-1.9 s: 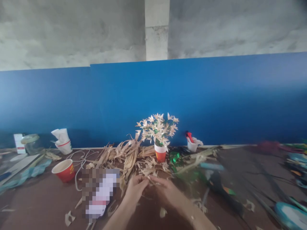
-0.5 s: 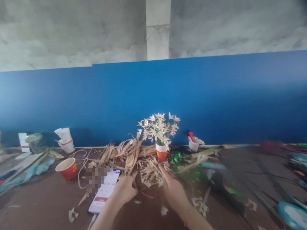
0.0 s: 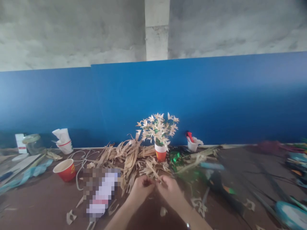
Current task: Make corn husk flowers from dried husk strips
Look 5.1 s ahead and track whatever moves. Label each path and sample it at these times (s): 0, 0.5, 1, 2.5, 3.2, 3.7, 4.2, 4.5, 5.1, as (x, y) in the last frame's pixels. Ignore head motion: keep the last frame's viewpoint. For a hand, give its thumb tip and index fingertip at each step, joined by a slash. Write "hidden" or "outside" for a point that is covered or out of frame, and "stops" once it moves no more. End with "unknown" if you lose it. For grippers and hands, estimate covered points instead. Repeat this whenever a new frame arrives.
left hand: (156, 185)/(153, 187) (156, 184)/(154, 183) (153, 178)/(153, 182) (152, 176)/(149, 186) (154, 183)/(155, 188) (154, 181)/(154, 187) (151, 178)/(148, 186) (149, 177)/(147, 185) (138, 183)/(141, 183)
right hand: (158, 183)/(157, 187) (158, 183)/(159, 187) (160, 175)/(156, 177) (165, 182)/(155, 169) (158, 181)/(157, 185) (159, 177)/(157, 180) (159, 187)/(148, 176) (167, 187)/(154, 171) (169, 182)/(157, 170)

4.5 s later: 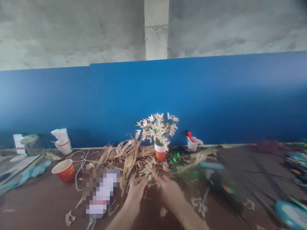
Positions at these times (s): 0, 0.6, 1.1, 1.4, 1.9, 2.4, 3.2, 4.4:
left hand: (148, 177)/(147, 186) (138, 183)/(141, 183) (136, 196)/(139, 198) (149, 186)/(151, 189) (152, 182)/(153, 188) (154, 181)/(154, 184) (155, 184)/(155, 188) (152, 177)/(151, 181)
right hand: (167, 187)/(154, 171) (169, 182)/(156, 170) (165, 181)/(156, 168) (155, 186)/(155, 189) (160, 182)/(160, 187) (159, 182)/(155, 180) (157, 185)/(157, 189) (156, 182)/(150, 176)

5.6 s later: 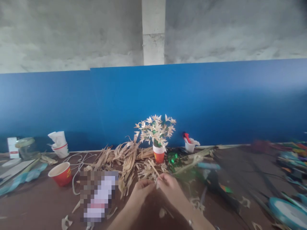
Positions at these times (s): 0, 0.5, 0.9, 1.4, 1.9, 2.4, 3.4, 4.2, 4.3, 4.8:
thin wooden stick (flower stem): (156, 172) (155, 173) (152, 181) (150, 179) hidden hidden hidden hidden hidden hidden
left hand: (156, 183)/(155, 188) (156, 184)/(153, 187) (152, 180)/(150, 186) (152, 180)/(149, 187) (149, 178)/(146, 187) (150, 178)/(147, 188) (135, 181)/(137, 184) (132, 186)/(140, 190) (131, 185)/(140, 186) (128, 184)/(137, 176)
right hand: (158, 180)/(158, 184) (158, 182)/(157, 185) (155, 183)/(150, 175) (154, 184)/(149, 177) (158, 191)/(147, 178) (163, 180)/(155, 169) (164, 179)/(155, 171) (169, 189)/(156, 179) (169, 188)/(157, 178) (172, 182)/(161, 170)

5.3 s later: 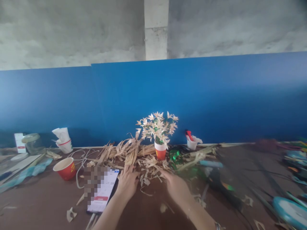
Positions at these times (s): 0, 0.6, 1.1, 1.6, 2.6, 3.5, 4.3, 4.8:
thin wooden stick (flower stem): hidden hidden hidden (155, 176) (155, 174) (148, 175) (147, 174) (151, 177)
left hand: (136, 180)/(141, 177) (134, 179)/(135, 179) (134, 175)/(137, 178) (154, 177)/(155, 183) (151, 175)/(151, 179) (149, 175)/(148, 182) (150, 175)/(149, 183) (141, 173)/(142, 176)
right hand: (170, 180)/(160, 169) (168, 184)/(157, 174) (167, 183)/(156, 173) (154, 182)/(155, 186) unknown

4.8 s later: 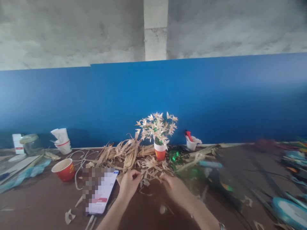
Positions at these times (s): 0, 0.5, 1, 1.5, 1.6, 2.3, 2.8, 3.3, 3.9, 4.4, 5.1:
thin wooden stick (flower stem): (151, 178) (155, 181) (158, 184) (156, 183) (156, 183) (163, 190) (164, 191) (172, 199) (173, 199) (173, 199) (177, 203)
large pale corn husk: (196, 159) (196, 159) (196, 159) (196, 159) (196, 159) (196, 159) (196, 159) (196, 159) (200, 155) (195, 154) (205, 146)
left hand: (140, 174)/(142, 177) (140, 184)/(143, 185) (143, 193)/(145, 192) (152, 186)/(153, 188) (154, 187)/(155, 189) (158, 185)/(157, 194) (157, 180)/(157, 189) (159, 183)/(159, 190) (154, 179)/(155, 180) (152, 176)/(153, 177) (184, 159)/(185, 151)
right hand: (166, 180)/(159, 178) (170, 185)/(160, 177) (166, 183)/(160, 180) (156, 182)/(155, 188) (157, 180)/(156, 186) (162, 175)/(167, 182) (162, 174)/(167, 182) (165, 175)/(166, 180) (189, 163)/(184, 158) (190, 164)/(185, 153) (179, 166)/(181, 153)

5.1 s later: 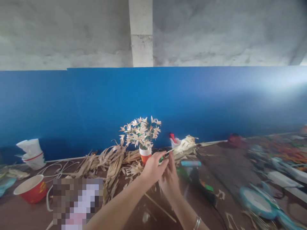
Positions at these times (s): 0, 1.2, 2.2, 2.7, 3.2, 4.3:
large pale corn husk: (182, 148) (171, 158) (212, 155) (177, 168) stops
thin husk tying strip: hidden hidden (153, 182) (148, 189) (142, 186) (141, 183)
left hand: (166, 161)/(167, 153) (163, 161)/(165, 163) (152, 175)/(153, 177) (149, 182)/(146, 187) (145, 185)/(143, 195) (139, 195)/(139, 197)
right hand: (163, 169)/(164, 156) (167, 159)/(167, 163) (200, 156)/(195, 155) (151, 171)/(149, 174) (143, 179)/(143, 185) (142, 179)/(149, 187)

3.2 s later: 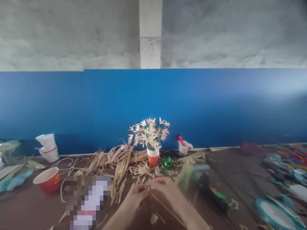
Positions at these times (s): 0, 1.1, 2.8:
left hand: (153, 187)/(150, 196) (146, 196)/(146, 198) (151, 196)/(148, 199)
right hand: (151, 180)/(151, 186) (150, 180)/(156, 189) (146, 196)/(147, 197)

